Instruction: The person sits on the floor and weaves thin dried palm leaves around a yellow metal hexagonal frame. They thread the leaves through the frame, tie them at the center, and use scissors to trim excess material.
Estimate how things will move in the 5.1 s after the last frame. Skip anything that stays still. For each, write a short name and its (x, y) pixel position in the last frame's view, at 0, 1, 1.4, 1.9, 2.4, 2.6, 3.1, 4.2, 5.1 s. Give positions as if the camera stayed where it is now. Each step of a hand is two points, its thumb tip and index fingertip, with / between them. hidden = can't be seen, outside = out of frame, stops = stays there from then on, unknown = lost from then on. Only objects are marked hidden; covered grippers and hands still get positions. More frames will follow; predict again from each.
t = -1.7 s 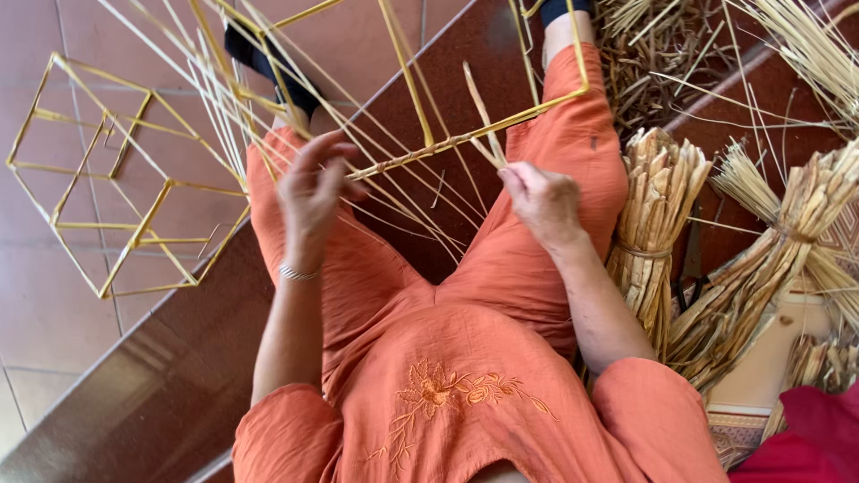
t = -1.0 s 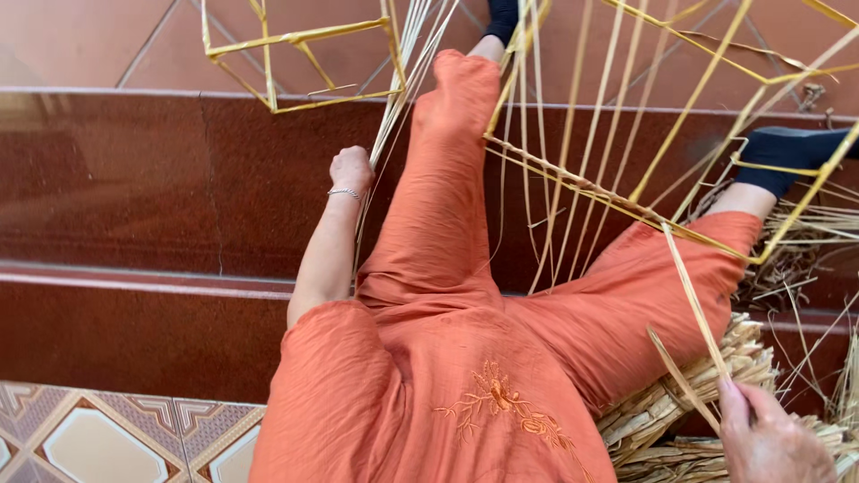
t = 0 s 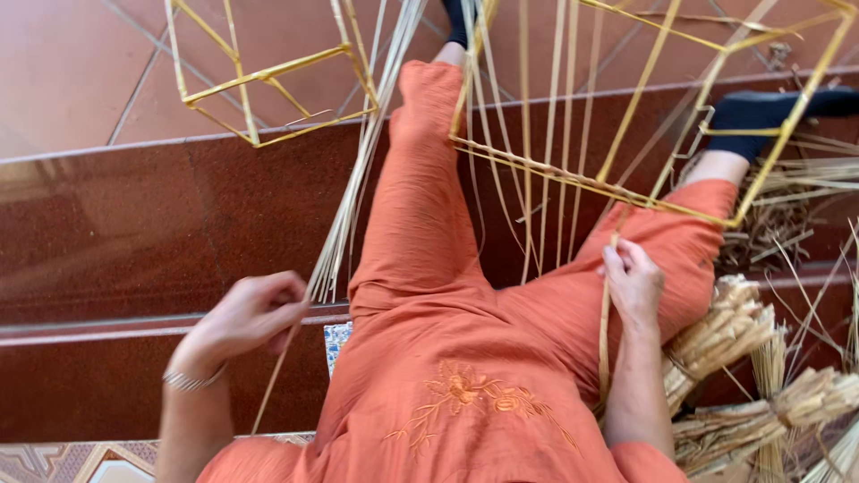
large yellow metal frame with ribs: (638, 87) (638, 87) (585, 85) (596, 87) (588, 86) (584, 93) (569, 90) (585, 92) (594, 90)
flat dried palm leaf strip: (607, 302) (617, 284) (665, 268) (726, 239) (718, 149) (665, 107) (629, 110) (634, 187) (731, 189)
thin pale reed stick: (293, 335) (658, 106) (621, 118) (623, 109) (619, 112) (616, 132) (602, 124) (616, 121) (624, 119)
left hand: (304, 307)/(299, 315) (652, 127)/(656, 123) (608, 157)/(603, 158) (597, 184)/(600, 177) (602, 188)/(606, 172) (603, 186)/(611, 180) (586, 188)/(583, 186) (614, 182)/(602, 186) (604, 196)/(611, 178)
right hand: (609, 250)/(613, 243) (611, 261)/(605, 263) (673, 249)/(654, 261) (746, 217)/(716, 223) (831, 123)/(779, 120) (690, 159)/(671, 169) (587, 209)/(588, 208) (582, 213)/(585, 216) (793, 169)/(755, 155)

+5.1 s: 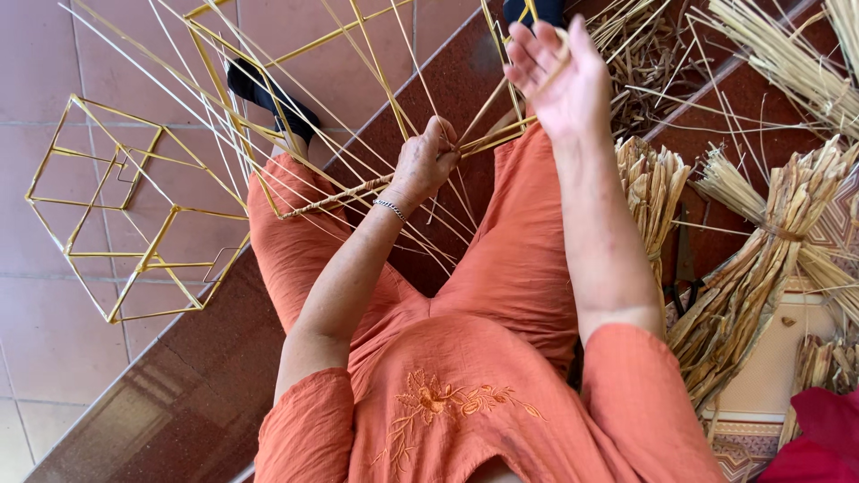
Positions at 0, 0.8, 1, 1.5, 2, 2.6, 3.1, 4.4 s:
large yellow metal frame with ribs: (376, 74) (372, 83) (371, 80) (375, 76) (372, 84) (372, 80) (372, 76) (352, 60)
flat dried palm leaf strip: (544, 78) (464, 129) (475, 163) (506, 45) (489, 173) (485, 167) (471, 43) (493, 183)
thin pale reed stick: (420, 78) (445, 80) (416, 77) (424, 68) (464, 77) (411, 76) (450, 67) (351, 65)
left hand: (459, 151)/(449, 133) (458, 165)/(461, 157) (459, 158)/(458, 128) (463, 152)/(466, 134) (464, 158)/(470, 152) (454, 157)/(459, 129) (465, 150)/(473, 137) (260, 239)/(257, 244)
right hand: (579, 23)/(538, 34) (476, 179)/(477, 159) (484, 171)/(488, 185) outside/(499, 12) (503, 142)/(506, 146) (499, 166)/(495, 181) outside/(475, 33) (494, 166)/(492, 159)

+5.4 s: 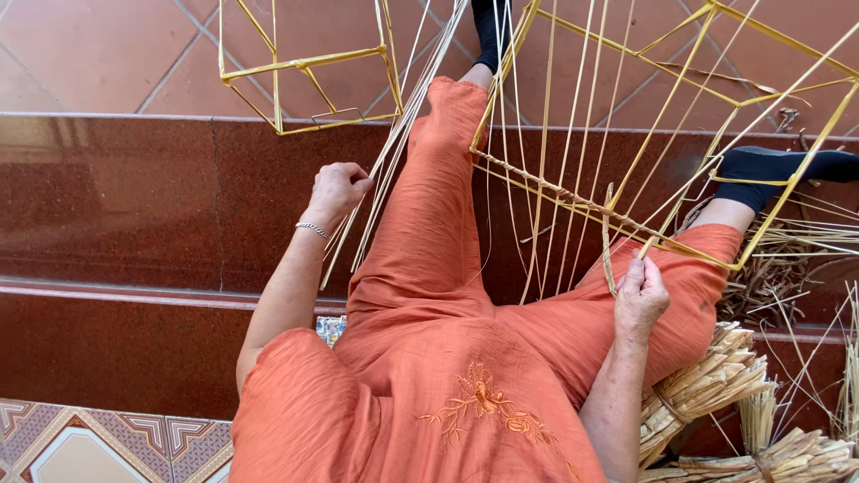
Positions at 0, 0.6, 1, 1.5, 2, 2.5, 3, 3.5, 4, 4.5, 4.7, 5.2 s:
large yellow metal frame with ribs: (664, 114) (664, 114) (664, 114) (664, 114) (664, 114) (664, 114) (664, 114) (664, 114) (634, 123) stops
flat dried palm leaf strip: (615, 279) (613, 279) (619, 281) (617, 285) (611, 282) (615, 280) (611, 258) (600, 252) (686, 294) (778, 225) (725, 179) (657, 196)
thin pale reed stick: hidden hidden hidden hidden (378, 166) (547, 148) (693, 169) (692, 160) (674, 162) (658, 152) (669, 157) (665, 162)
left hand: (368, 180)/(365, 177) (364, 182)/(366, 181) (384, 175)/(377, 168) (401, 181)/(396, 178) (373, 174)/(372, 172) (532, 105)/(529, 95) (676, 193)/(673, 188) (685, 182)/(678, 183) (643, 208)/(638, 205) (629, 223)/(632, 215) (635, 225)/(640, 220) (629, 230)/(634, 225)
right hand: (636, 260)/(636, 250) (639, 258)/(638, 249) (644, 259)/(642, 250) (643, 262)/(640, 253) (637, 259)/(635, 250) (637, 269)/(635, 268) (614, 270)/(606, 273) (598, 267)/(595, 260) (710, 305)/(674, 308) (846, 232)/(778, 195) (790, 205)/(720, 199) (607, 243)/(612, 236)

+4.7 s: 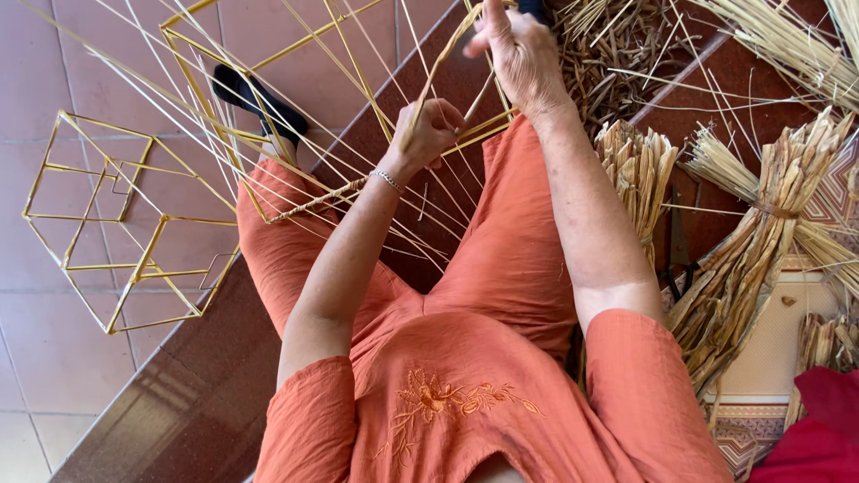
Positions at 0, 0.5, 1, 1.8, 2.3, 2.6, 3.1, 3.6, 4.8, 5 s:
large yellow metal frame with ribs: (349, 78) (356, 75) (360, 74) (359, 70) (358, 70) (352, 74) (354, 74) (360, 67) (359, 58) (359, 58)
flat dried palm leaf strip: (454, 40) (460, 86) (475, 120) (526, 141) (477, 3) (490, 140) (507, 178) (505, 71) (515, 157) (557, 153)
thin pale reed stick: (420, 56) (426, 62) (428, 65) (423, 54) (450, 57) (461, 62) (416, 61) (454, 52) (400, 19) (389, 12)
left hand: (458, 131)/(458, 123) (459, 138)/(462, 129) (457, 140)/(464, 137) (466, 141)/(462, 113) (465, 141)/(467, 130) (462, 147)/(469, 144) (471, 142)/(467, 120) (472, 138)/(473, 118) (216, 235)/(215, 226) (271, 240)/(269, 246)
right hand: (504, 14)/(488, 47) (462, 161)/(463, 150) (468, 160)/(478, 155) (522, 113)/(545, 123) (460, 22)/(479, 20) (479, 162)/(486, 141) (513, 185)/(517, 190) (529, 21)/(532, 19) (514, 161)/(517, 150) (559, 157)/(568, 145)

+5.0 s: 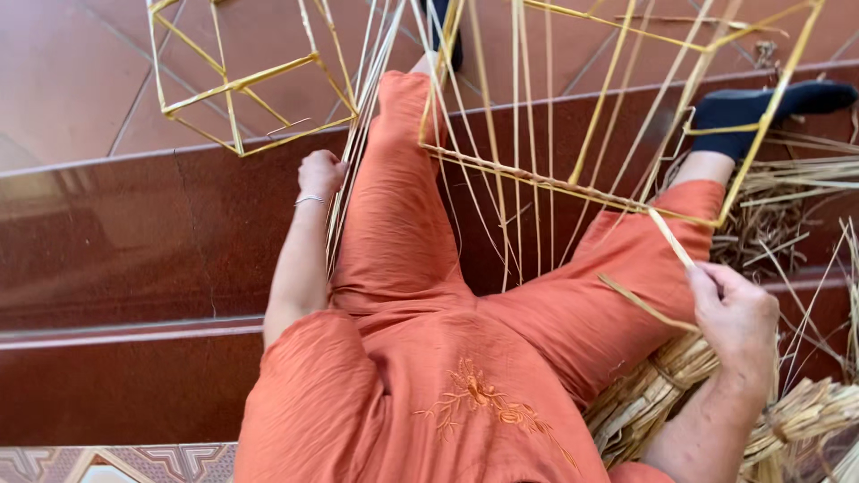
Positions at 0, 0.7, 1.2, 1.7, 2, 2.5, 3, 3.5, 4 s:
large yellow metal frame with ribs: (611, 81) (611, 81) (611, 81) (611, 81) (611, 81) (593, 113) (585, 94) (641, 81) (636, 65)
bare yellow metal frame: (248, 67) (248, 67) (248, 67) (248, 67) (248, 67) (248, 67) (248, 67) (248, 67) (245, 143)
flat dried palm leaf strip: (687, 268) (641, 309) (624, 297) (632, 305) (638, 305) (628, 308) (605, 281) (645, 295) (658, 290)
thin pale reed stick: hidden (344, 168) (364, 185) (649, 153) (635, 143) (639, 143) (711, 120) (757, 77) hidden
left hand: (347, 164)/(339, 167) (341, 172)/(335, 173) (335, 120)/(337, 123) (708, 146)/(691, 145) (660, 184)/(651, 178) (656, 197)/(647, 192) (659, 199)/(665, 161) (284, 119)/(301, 128) (235, 102)/(249, 99)
right hand: (690, 274)/(698, 268) (637, 266)/(648, 261) (637, 241)/(641, 241) (648, 256)/(650, 262) (654, 253)/(653, 259) (639, 239)/(639, 228) (641, 217)/(642, 213) (696, 230)/(699, 229) (708, 220)/(710, 224)

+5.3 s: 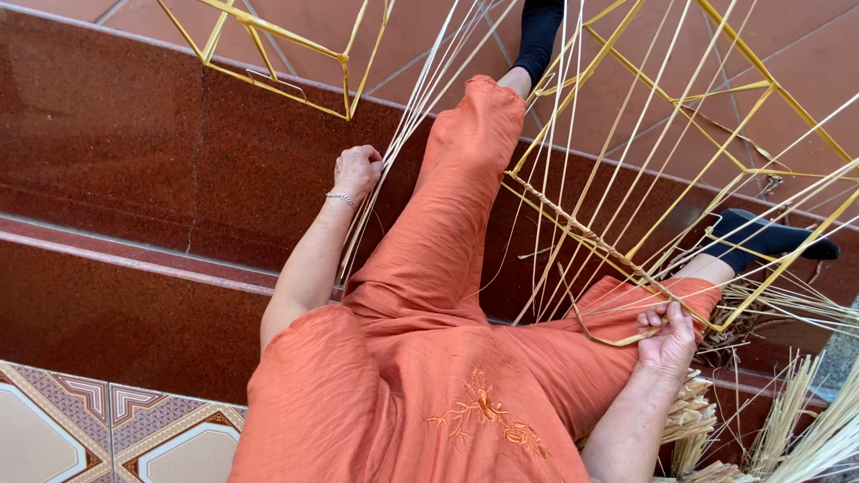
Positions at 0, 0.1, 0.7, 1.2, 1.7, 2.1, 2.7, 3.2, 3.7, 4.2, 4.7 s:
large yellow metal frame with ribs: (691, 161) (692, 159) (688, 156) (681, 154) (684, 161) (663, 161) (637, 162) (638, 152) (638, 152) (640, 156) (644, 149)
flat dried palm leaf strip: (615, 342) (614, 341) (605, 336) (601, 332) (595, 330) (573, 314) (570, 317) (564, 311) (553, 310) (558, 313) (633, 333)
thin pale reed stick: hidden hidden hidden hidden (390, 129) (444, 168) (726, 245) (676, 223) (700, 189) (676, 205) (672, 212)
left hand: (377, 161)/(379, 160) (376, 162)/(380, 160) (369, 149)/(372, 147) (376, 148)/(374, 146) (376, 148)/(373, 145) (437, 155)/(440, 148) (748, 207)/(747, 210) (647, 243)/(652, 238) (645, 244)/(638, 241) (640, 240)/(640, 235) (633, 249)/(635, 245)
right hand: (677, 301)/(676, 303) (678, 299)/(679, 301) (669, 296)/(669, 297) (662, 291)/(662, 293) (659, 292)/(658, 291) (637, 282)/(637, 278) (621, 276)/(622, 273) (614, 268)/(611, 266) (607, 268)/(603, 264) (603, 276)/(596, 274) (666, 306)/(645, 308)

